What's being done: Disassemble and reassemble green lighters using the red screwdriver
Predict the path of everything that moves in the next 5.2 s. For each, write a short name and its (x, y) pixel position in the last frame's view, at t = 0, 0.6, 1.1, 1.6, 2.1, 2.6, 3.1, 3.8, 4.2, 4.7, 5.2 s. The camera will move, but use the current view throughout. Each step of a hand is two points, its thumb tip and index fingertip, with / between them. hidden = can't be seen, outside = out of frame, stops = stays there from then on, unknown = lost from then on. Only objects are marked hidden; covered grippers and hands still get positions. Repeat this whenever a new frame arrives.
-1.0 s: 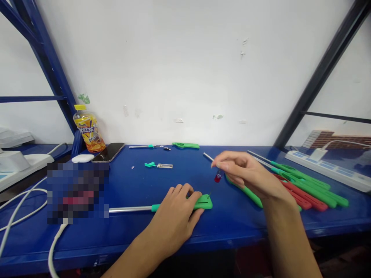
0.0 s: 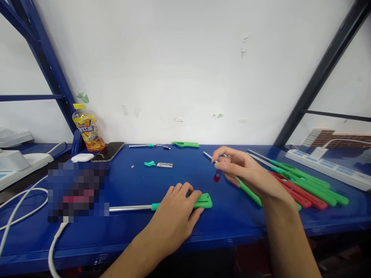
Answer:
red screwdriver: (217, 178) (217, 177) (215, 180) (218, 178) (215, 179) (217, 180) (205, 170) (197, 179) stops
left hand: (200, 206)/(203, 198) (201, 206)/(203, 199) (201, 207)/(203, 199) (202, 206)/(204, 198) (201, 207)/(203, 198) (201, 206)/(203, 198) (200, 206)/(204, 197) (203, 209)/(205, 200) (210, 215)/(207, 206) (214, 221)/(209, 211) (207, 205)/(203, 192)
right hand: (213, 165)/(214, 166) (213, 166)/(216, 166) (214, 166)/(217, 172) (212, 171)/(227, 168) (213, 165)/(216, 172) (211, 173)/(227, 171) (208, 159)/(215, 164) (207, 175)/(206, 175) (206, 168)/(206, 173) (203, 169)/(204, 175) (209, 222)/(210, 208)

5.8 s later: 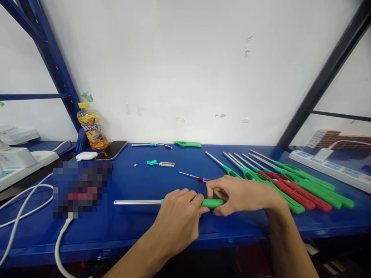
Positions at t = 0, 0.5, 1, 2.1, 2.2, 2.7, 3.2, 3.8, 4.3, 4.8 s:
green long-neck lighter: (168, 202) (181, 191) (209, 192) (192, 182) stops
left hand: (203, 205)/(203, 210) (200, 204)/(215, 201) (217, 215)/(222, 221) (206, 188)/(200, 183) (205, 187)/(200, 186) (207, 186)/(200, 187) (192, 183)/(195, 197) (188, 190)/(200, 185) (189, 190)/(200, 186) (188, 190)/(200, 183)
right hand: (218, 215)/(219, 203) (203, 190)/(216, 199) (202, 182)/(192, 168) (190, 169)/(187, 177) (189, 169)/(185, 177) (190, 169)/(184, 177) stops

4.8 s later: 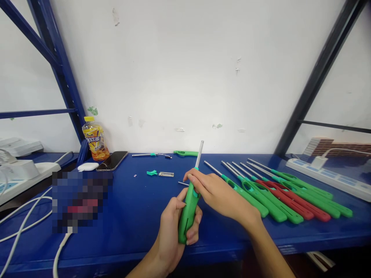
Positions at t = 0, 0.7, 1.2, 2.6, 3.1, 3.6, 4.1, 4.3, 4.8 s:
green long-neck lighter: (191, 194) (191, 194) (191, 194) (201, 191) (148, 204) (183, 213) (177, 211) stops
left hand: (187, 200)/(199, 193) (187, 201)/(200, 193) (188, 200)/(200, 191) (211, 211)/(205, 189) (188, 215)/(198, 219) (193, 230)/(203, 220) (178, 217)/(195, 209) (180, 218)/(193, 212) (182, 220)/(192, 212)
right hand: (191, 177)/(185, 185) (191, 178)/(185, 186) (190, 178)/(185, 185) (194, 181)/(188, 186) (183, 216)/(174, 214) (192, 176)/(196, 177) (165, 177)/(166, 172) (168, 175)/(168, 170) (161, 170)/(161, 166)

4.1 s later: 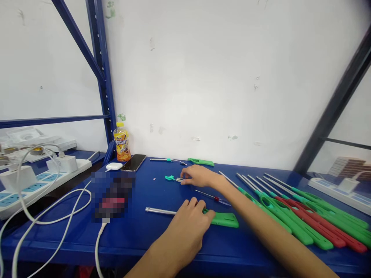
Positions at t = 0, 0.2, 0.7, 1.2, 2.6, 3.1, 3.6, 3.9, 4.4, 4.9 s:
green long-neck lighter: (197, 216) (197, 216) (197, 216) (196, 216) (189, 213) stops
right hand: (183, 183)/(183, 178) (185, 181)/(184, 175) (178, 175)/(177, 171) (177, 179)/(177, 174) (228, 203)/(224, 202) (227, 203)/(222, 206) (227, 204)/(222, 207) (226, 207)/(222, 210) stops

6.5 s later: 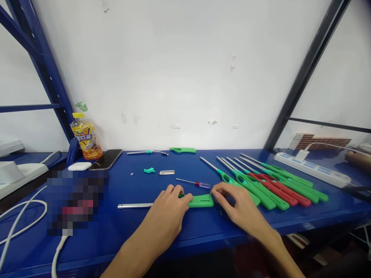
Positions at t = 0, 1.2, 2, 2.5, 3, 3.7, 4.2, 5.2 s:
right hand: (213, 191)/(214, 199) (221, 206)/(225, 208) (215, 190)/(212, 189) (214, 192)/(210, 193) (210, 191)/(208, 195) (214, 190)/(209, 189) (213, 191)/(208, 192) (216, 194)/(210, 195)

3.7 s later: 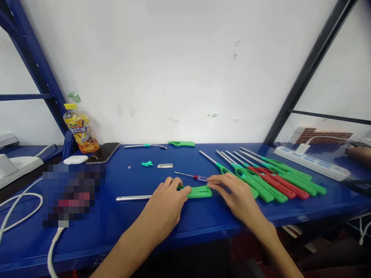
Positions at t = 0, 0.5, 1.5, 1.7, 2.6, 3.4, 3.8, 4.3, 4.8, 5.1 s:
right hand: (212, 184)/(207, 182) (211, 184)/(207, 185) (214, 187)/(208, 188) (213, 189)/(207, 190) (214, 189)/(211, 196) (214, 189)/(210, 194) stops

